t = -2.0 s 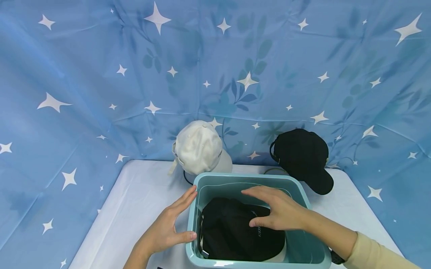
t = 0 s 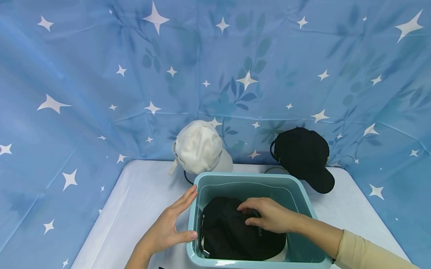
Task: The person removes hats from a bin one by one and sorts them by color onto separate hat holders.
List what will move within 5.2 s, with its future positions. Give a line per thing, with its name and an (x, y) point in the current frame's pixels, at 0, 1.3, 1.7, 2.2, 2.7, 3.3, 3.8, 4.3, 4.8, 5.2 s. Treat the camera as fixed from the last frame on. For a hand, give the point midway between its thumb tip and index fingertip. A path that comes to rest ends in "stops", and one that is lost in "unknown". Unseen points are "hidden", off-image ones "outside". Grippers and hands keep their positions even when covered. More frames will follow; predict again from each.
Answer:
black baseball cap: (240, 231) (241, 230) (243, 229) (245, 225) (248, 222) (251, 218) (253, 212) (258, 203) (267, 193) (281, 182)
right hand: (244, 218) (249, 215) (253, 213) (257, 208) (262, 204) (269, 200) (274, 193) (283, 183) (295, 175) (311, 163)

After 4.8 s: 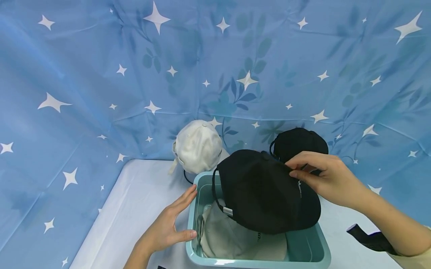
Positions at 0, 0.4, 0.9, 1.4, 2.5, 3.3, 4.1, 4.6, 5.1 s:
black baseball cap: (267, 193) (280, 182) (298, 169) (312, 153) (315, 146) (316, 148) (312, 151) (308, 153) (307, 153)
right hand: (294, 175) (311, 163) (330, 150) (348, 133) (348, 128) (347, 132) (342, 138) (338, 140) (337, 141)

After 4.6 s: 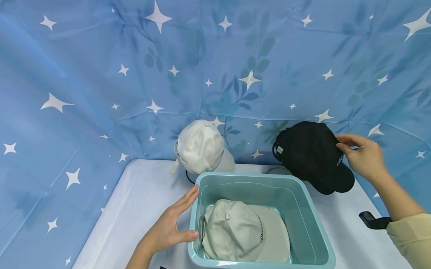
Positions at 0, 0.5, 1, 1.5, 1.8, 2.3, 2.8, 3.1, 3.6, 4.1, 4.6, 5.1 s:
right hand: (343, 141) (341, 142) (339, 144) (342, 145) (344, 142) (335, 146) (320, 155) (306, 165) (286, 177) (272, 186) (261, 193) (251, 202)

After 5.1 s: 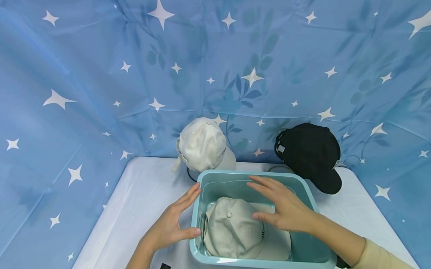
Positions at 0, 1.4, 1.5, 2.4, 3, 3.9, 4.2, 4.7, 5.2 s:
white baseball cap: (246, 229) (246, 229) (245, 230) (245, 230) (244, 228) (248, 224) (250, 222) (252, 218) (256, 211)
right hand: (253, 200) (247, 224) (249, 223) (252, 220) (254, 215) (264, 208) (269, 204) (275, 195) (280, 187)

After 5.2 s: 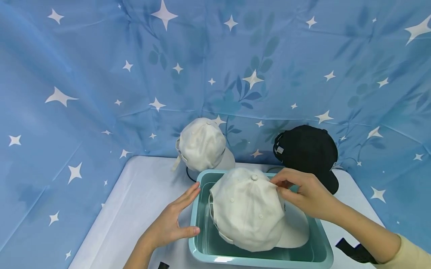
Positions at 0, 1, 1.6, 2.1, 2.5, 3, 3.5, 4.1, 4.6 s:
white baseball cap: (255, 211) (262, 179) (254, 153) (238, 136) (225, 128) (215, 125) (209, 127) (206, 132) (207, 138)
right hand: (279, 188) (286, 155) (275, 128) (256, 110) (244, 104) (235, 105) (229, 109) (224, 116) (222, 122)

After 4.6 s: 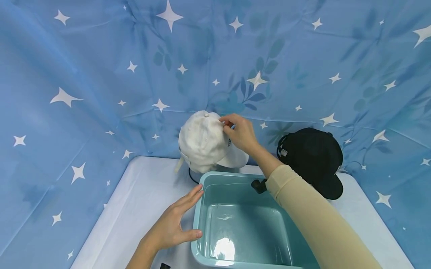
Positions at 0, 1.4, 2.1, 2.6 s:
left hand: (207, 211) (206, 211) (207, 212) (201, 204)
right hand: (225, 124) (234, 131) (253, 129) (270, 138)

